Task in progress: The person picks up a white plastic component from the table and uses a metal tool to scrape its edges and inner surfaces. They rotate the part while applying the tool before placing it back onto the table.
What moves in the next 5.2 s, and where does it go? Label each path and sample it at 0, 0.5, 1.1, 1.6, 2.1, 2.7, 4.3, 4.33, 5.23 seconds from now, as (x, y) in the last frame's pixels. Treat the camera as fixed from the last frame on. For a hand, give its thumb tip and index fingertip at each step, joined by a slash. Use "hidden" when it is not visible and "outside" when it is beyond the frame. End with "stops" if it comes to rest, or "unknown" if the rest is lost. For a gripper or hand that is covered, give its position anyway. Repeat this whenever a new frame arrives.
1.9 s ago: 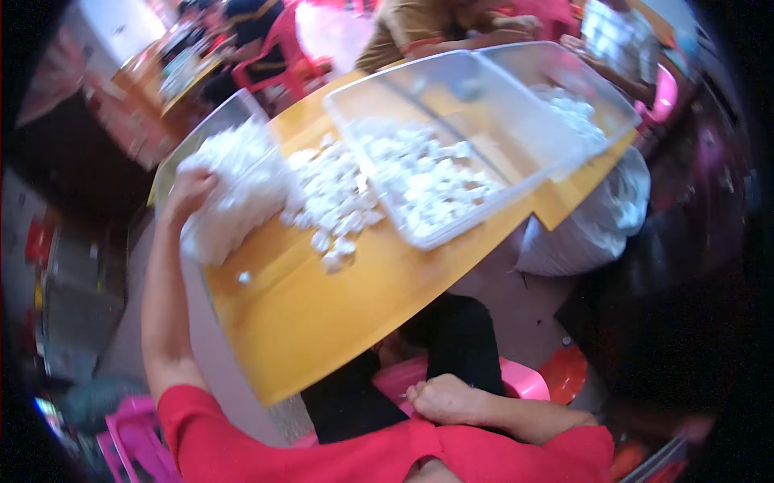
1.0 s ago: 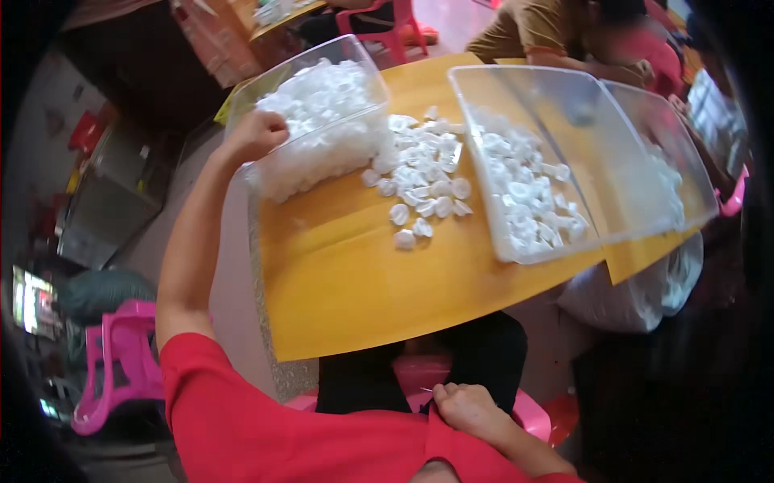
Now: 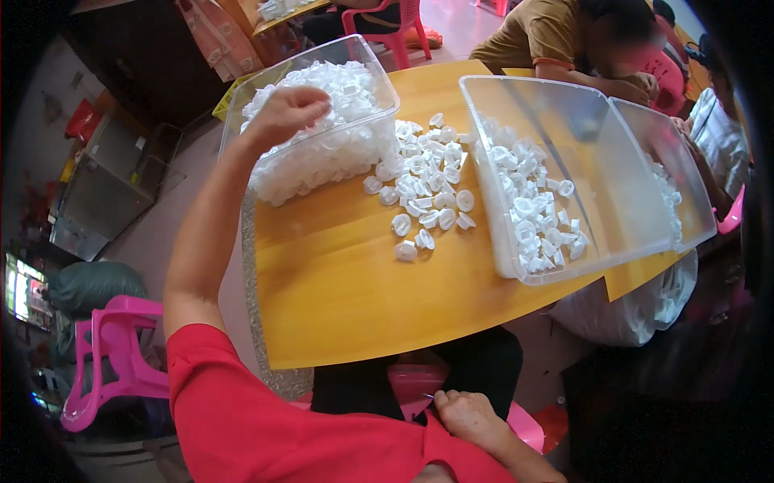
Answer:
left hand: (325, 111)/(329, 105) (329, 90)/(332, 88) (278, 120)/(277, 123) (295, 130)/(300, 125) outside outside unknown

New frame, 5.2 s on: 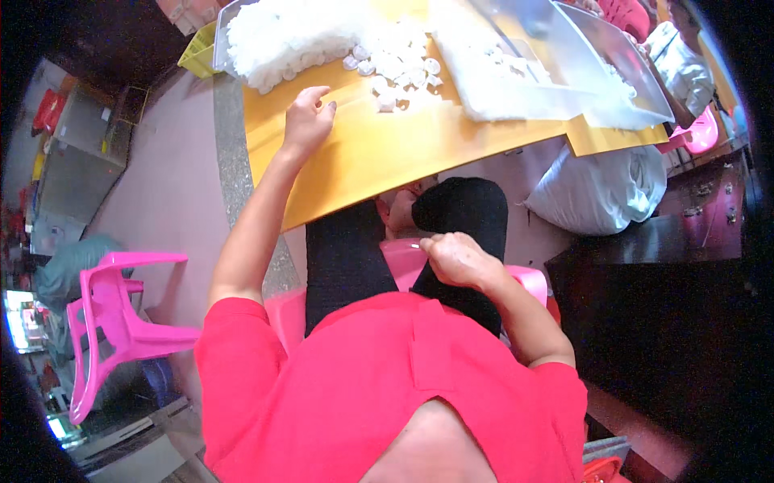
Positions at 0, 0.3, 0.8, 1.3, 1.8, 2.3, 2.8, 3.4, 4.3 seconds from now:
thin metal scraping tool: (420, 244) (425, 243) (417, 242) (394, 192) (377, 179) (384, 171) (364, 195) stops
round white plastic component: (351, 63) (351, 63) (343, 83) (345, 181) (353, 187) (357, 183) (338, 185) (342, 191) (349, 188)
left hand: (334, 106)/(329, 92) (351, 67)/(350, 52) (336, 85)/(334, 80) (334, 179)/(338, 167) (342, 186)/(354, 178) (357, 194)/(362, 176) (333, 184)/(349, 173) (339, 188)/(357, 181) (344, 188)/(360, 179)
right hand: (439, 260)/(433, 253) (442, 259)/(441, 252) (432, 257)/(433, 253) (398, 207)/(396, 196) (373, 198)/(374, 189) (374, 186)/(368, 188) (382, 218)/(368, 192) (386, 218)/(366, 194) (385, 212)/(371, 193)

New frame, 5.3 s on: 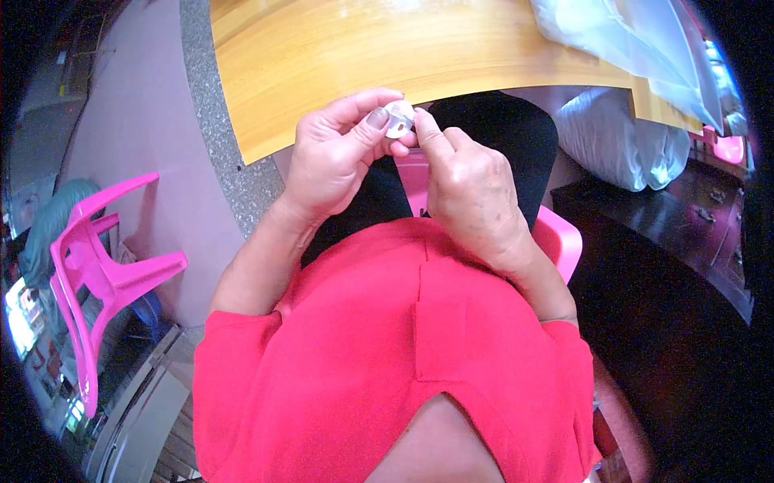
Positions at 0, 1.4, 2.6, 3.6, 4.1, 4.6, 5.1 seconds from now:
thin metal scraping tool: (411, 121) (421, 141) (420, 131) (419, 159) (433, 153) (418, 157) (419, 159)
round white plastic component: (398, 118) (413, 138) (408, 124) (415, 155) (413, 145) stops
left hand: (381, 114)/(400, 96) (400, 129)/(416, 114) (396, 122)/(410, 98) (419, 146)/(426, 138) (404, 124)/(427, 127) (397, 115)/(427, 130) (402, 119)/(423, 136)
right hand: (433, 158)/(426, 116) (433, 156)/(448, 155) (436, 163)/(432, 145) (441, 185)/(448, 177) (470, 185)/(449, 156) (446, 185)/(446, 166) (440, 183)/(445, 165)

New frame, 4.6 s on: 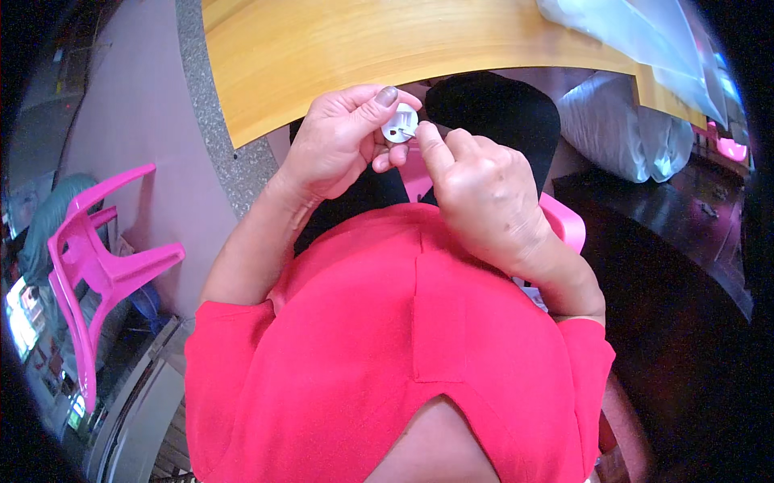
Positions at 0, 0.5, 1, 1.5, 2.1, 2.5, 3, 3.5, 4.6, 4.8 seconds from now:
left hand: (387, 90)/(420, 107) (393, 94)/(416, 113) (393, 97)/(418, 114) (381, 98)/(415, 100) (388, 108)/(419, 107) (393, 112)/(422, 109) (398, 114)/(424, 110) stops
right hand: (441, 165)/(441, 145) (435, 162)/(440, 143) (438, 164)/(437, 130) (438, 163)/(444, 153) (444, 168)/(448, 156) (455, 170)/(449, 155) (458, 168)/(449, 154) (456, 167)/(450, 156) (460, 162)/(441, 152) (459, 161)/(443, 151)

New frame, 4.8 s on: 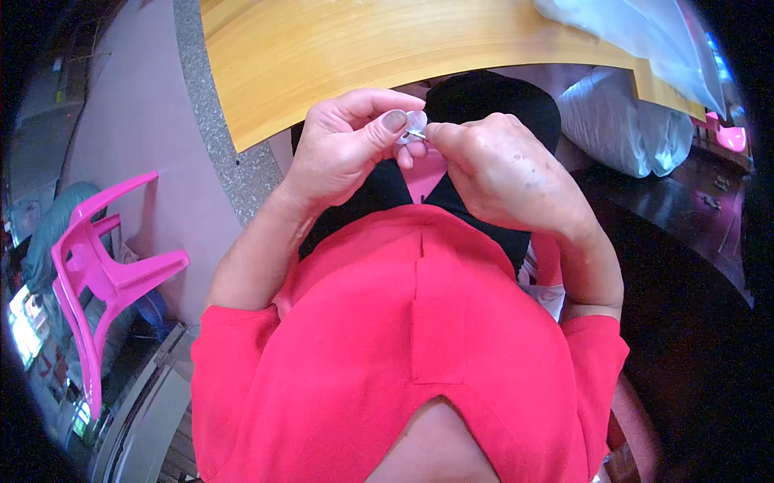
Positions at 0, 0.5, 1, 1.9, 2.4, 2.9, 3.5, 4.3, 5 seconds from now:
thin metal scraping tool: (420, 135) (415, 133) (419, 130) (412, 148) (406, 160) (435, 136) (418, 143) (444, 129) (421, 121)
round white plastic component: (410, 127) (411, 125) (405, 127) (404, 141) (400, 154) (403, 131) (410, 132) (400, 108) hidden
left hand: (402, 117)/(422, 105) (406, 122)/(419, 105) (390, 98)/(419, 108) (403, 113)/(420, 125) (406, 127)/(417, 141) (383, 100)/(422, 112) (392, 116)/(427, 112) (374, 95)/(403, 87) unknown
right hand: (460, 160)/(443, 150) (452, 155)/(431, 147) (458, 161)/(441, 136) (444, 175)/(445, 161) (430, 186)/(442, 178) (474, 169)/(465, 146) (450, 171)/(451, 151) (472, 150)/(461, 138) (451, 147)/(425, 135)

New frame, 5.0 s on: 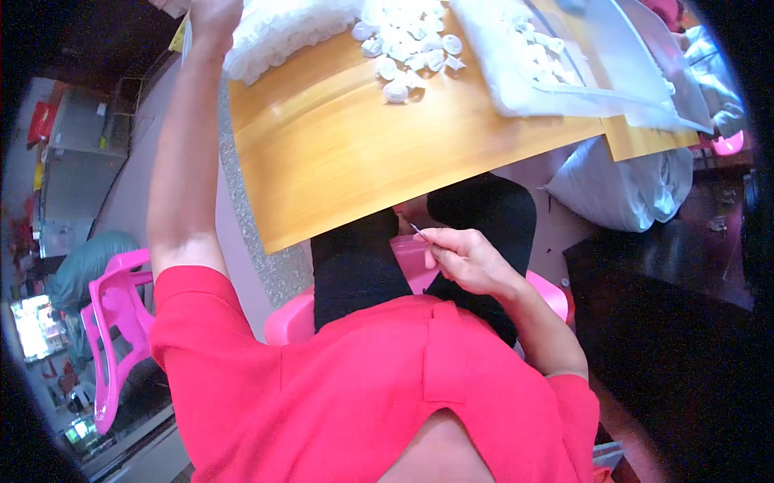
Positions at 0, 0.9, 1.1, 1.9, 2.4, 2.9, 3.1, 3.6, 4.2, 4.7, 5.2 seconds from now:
thin metal scraping tool: (416, 229) (439, 200) (429, 188) (433, 195) (406, 206) (425, 216) (417, 230) (410, 233) (409, 233) (409, 225) (421, 219)
round white plastic component: hidden (404, 176) (417, 204) (406, 215) (402, 231) (391, 222) (395, 224) (393, 228) (392, 230) (395, 226) (404, 216)
left hand: outside (404, 178)/(407, 170) (415, 203)/(419, 195) (400, 224)/(402, 203) (396, 229)/(404, 209) (389, 230)/(395, 199) (391, 233)/(398, 202) (391, 237)/(398, 210) (390, 240)/(397, 210) (394, 237)/(398, 210) (393, 216)/(405, 198)
right hand: (438, 249)/(420, 240) (439, 226)/(432, 212) (431, 213)/(428, 200) (424, 222)/(422, 203) (420, 230)/(408, 216) (446, 235)/(428, 210) (440, 248)/(420, 219) (438, 248)/(412, 221) (430, 253)/(409, 223) (432, 242)/(409, 220) (450, 241)/(427, 211)

